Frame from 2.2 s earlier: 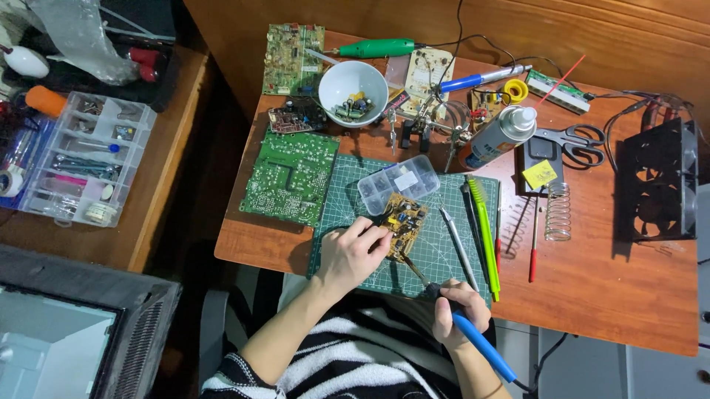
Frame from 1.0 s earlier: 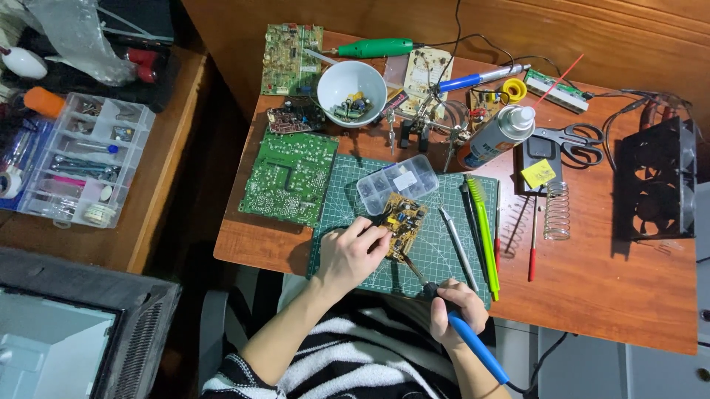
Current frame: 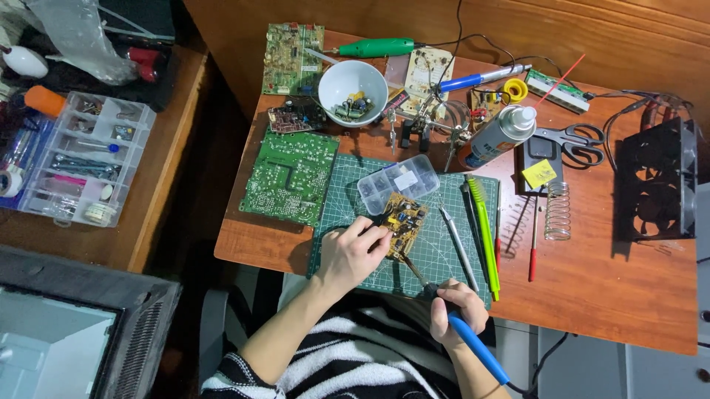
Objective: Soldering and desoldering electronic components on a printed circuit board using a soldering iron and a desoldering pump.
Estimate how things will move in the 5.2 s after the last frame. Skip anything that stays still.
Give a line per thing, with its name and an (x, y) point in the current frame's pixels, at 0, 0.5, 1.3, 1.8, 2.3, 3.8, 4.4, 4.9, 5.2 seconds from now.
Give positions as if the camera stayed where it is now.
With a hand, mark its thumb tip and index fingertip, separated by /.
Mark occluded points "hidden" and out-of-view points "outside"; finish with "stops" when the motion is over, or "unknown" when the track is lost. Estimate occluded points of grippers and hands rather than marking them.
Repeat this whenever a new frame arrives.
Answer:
blue-handled soldering iron: (457, 320) (461, 320) (478, 303) (474, 299) (475, 300) (461, 321) (460, 319) (462, 318) (468, 316)
right hand: (440, 298)/(441, 297) (444, 300)/(445, 297) (461, 281)/(460, 293) (457, 277)/(458, 291) (457, 277)/(456, 287) (444, 293)/(443, 297) (443, 293)/(443, 297) (446, 292)/(446, 293) (451, 290)/(449, 292)

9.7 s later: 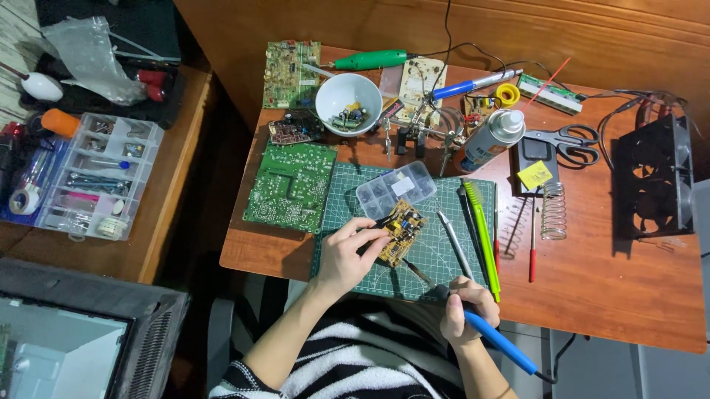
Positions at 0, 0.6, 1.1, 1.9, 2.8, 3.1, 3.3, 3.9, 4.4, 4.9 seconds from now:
blue-handled soldering iron: (473, 319) (477, 318) (480, 318) (459, 324) (474, 305) (466, 306) (461, 305) stops
black tweezers: (380, 223) (363, 217) (349, 207) stops
right hand: (456, 295)/(455, 301) (460, 296)/(460, 299) (465, 299)/(464, 301) (443, 301)/(442, 306) (455, 281)/(454, 286) (449, 282)/(451, 288) (443, 282)/(444, 289) (441, 277)/(445, 287) stops

